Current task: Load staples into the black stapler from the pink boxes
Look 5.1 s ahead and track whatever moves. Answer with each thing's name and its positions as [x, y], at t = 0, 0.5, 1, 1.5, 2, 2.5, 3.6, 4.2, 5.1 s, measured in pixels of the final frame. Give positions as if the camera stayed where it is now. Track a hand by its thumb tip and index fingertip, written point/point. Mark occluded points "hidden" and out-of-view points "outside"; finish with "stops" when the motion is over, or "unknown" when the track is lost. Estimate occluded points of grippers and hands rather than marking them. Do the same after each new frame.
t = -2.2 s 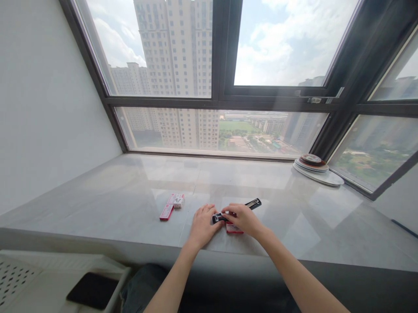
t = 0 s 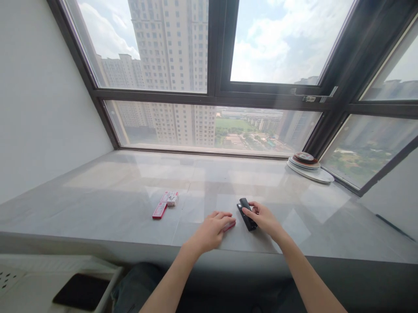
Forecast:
black stapler: [247, 214] [228, 215] stops
pink staple box: [229, 223] [220, 222] [223, 225] stops
pink staple box: [159, 210] [159, 210] [161, 212] [197, 223] [222, 218] [222, 223] stops
pink staple box: [165, 198] [165, 198] [165, 198] [165, 198] [165, 198] [163, 200] [222, 217] stops
small white patterned box: [172, 198] [172, 198] [172, 198] [172, 198] [172, 198] [172, 198] [172, 198] [172, 198] [205, 203]
left hand: [220, 232]/[237, 222] [219, 230]/[222, 207] [162, 216]/[160, 207] [200, 230]/[197, 220] [225, 227]/[225, 204] [164, 204]/[162, 197] [229, 233]/[228, 209] [231, 235]/[226, 203] unknown
right hand: [245, 209]/[246, 207] [230, 212]/[230, 208] [237, 212]/[236, 207] [234, 213]/[233, 208] [234, 212]/[232, 210] [234, 212]/[232, 208] [235, 213]/[229, 218] [237, 214]/[235, 210] [227, 234]/[230, 218]

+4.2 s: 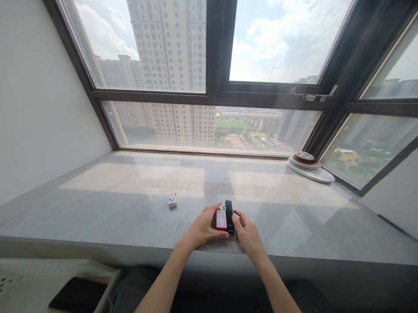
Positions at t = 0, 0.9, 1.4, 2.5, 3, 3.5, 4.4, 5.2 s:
black stapler: [229, 217] [230, 218] [231, 220] [237, 217] [286, 211] [300, 213] stops
pink staple box: [220, 230] [220, 230] [223, 237] [231, 235] [285, 226] [297, 227] stops
pink staple box: [220, 227] [220, 227] [223, 233] [231, 232] [285, 222] [297, 224] stops
pink staple box: [221, 219] [221, 220] [223, 224] [231, 222] [283, 216] [296, 217] stops
small white patterned box: [172, 201] [205, 206] [221, 208] [227, 206] [256, 206] [284, 205] stops
right hand: [236, 217]/[234, 213] [226, 238]/[229, 221] [225, 240]/[225, 222] [233, 237]/[234, 229] unknown

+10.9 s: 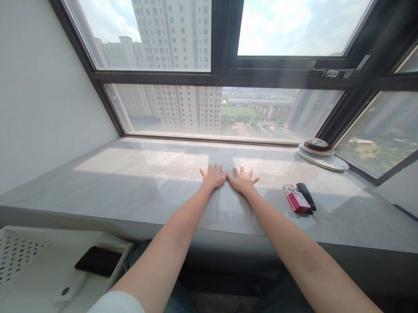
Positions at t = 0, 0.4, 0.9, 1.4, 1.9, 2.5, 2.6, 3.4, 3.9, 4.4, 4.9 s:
right hand: [230, 175]/[236, 169] [229, 173]/[236, 168] [229, 173]/[236, 167] [229, 172]/[236, 167] [230, 171]/[235, 166] [229, 170]/[235, 165] [229, 170]/[235, 165] [231, 174]/[236, 167] [233, 183]/[236, 175] [235, 197]/[237, 185] [237, 210]/[238, 195]

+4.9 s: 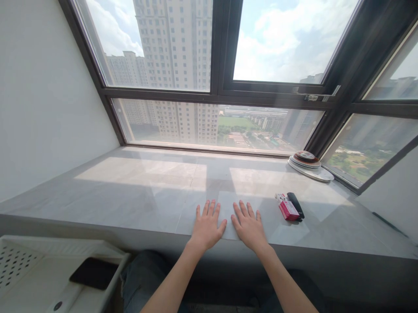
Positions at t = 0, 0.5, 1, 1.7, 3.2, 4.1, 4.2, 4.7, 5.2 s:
black stapler: [296, 205] [295, 205] [252, 202] [243, 209] [242, 206] [235, 206] stops
pink staple box: [290, 217] [290, 217] [246, 214] [216, 211] [219, 217] [225, 222] [225, 222] [227, 220] [219, 220]
pink staple box: [290, 213] [290, 213] [246, 211] [216, 207] [181, 207] stops
pink staple box: [290, 208] [290, 208] [246, 205] [216, 203] [194, 197] stops
small white patterned box: [281, 198] [281, 198] [242, 196] [217, 194] stops
left hand: [226, 220]/[222, 204] [226, 221]/[222, 204] [225, 220]/[220, 202] [220, 208]/[213, 199] [221, 220]/[218, 212] [216, 225]/[219, 211] [218, 225]/[220, 215] [214, 224]/[215, 213] [214, 225]/[215, 214]
right hand: [234, 217]/[234, 204] [293, 198]/[295, 198] [249, 197]/[250, 208] [243, 203]/[244, 213] [243, 206]/[242, 197] [250, 207]/[248, 222] [237, 213]/[240, 227] [237, 210]/[239, 215] [215, 205]/[216, 208]

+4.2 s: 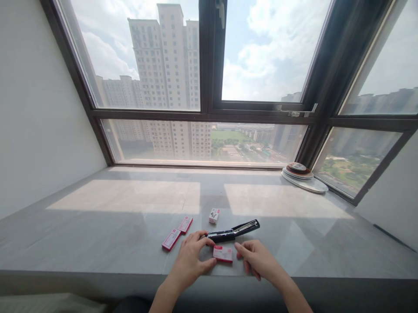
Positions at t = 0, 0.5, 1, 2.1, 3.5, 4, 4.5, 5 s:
black stapler: [233, 232] [232, 233] [232, 233] [233, 233] [226, 235] [232, 227] [188, 234] [170, 228]
pink staple box: [223, 255] [224, 253] [215, 253] [220, 252] [186, 244] hidden hidden hidden
pink staple box: [171, 239] [171, 239] [171, 239] [171, 239] [183, 235] hidden hidden hidden
small white patterned box: [214, 216] [214, 216] [214, 216] [214, 216] [214, 216] [214, 215] [180, 225] [160, 220]
left hand: [214, 262]/[216, 247] [210, 261]/[210, 246] [209, 262]/[210, 247] [221, 252]/[218, 244] [190, 243]/[189, 223] [219, 227]/[215, 210] [182, 240]/[186, 225] [165, 230]/[169, 221]
right hand: [235, 243]/[239, 260] [235, 240]/[238, 245] [210, 235]/[211, 238] [250, 235]/[253, 230] [225, 234]/[222, 228] [229, 219]/[234, 232] [188, 232]/[186, 238] [197, 226]/[198, 217]

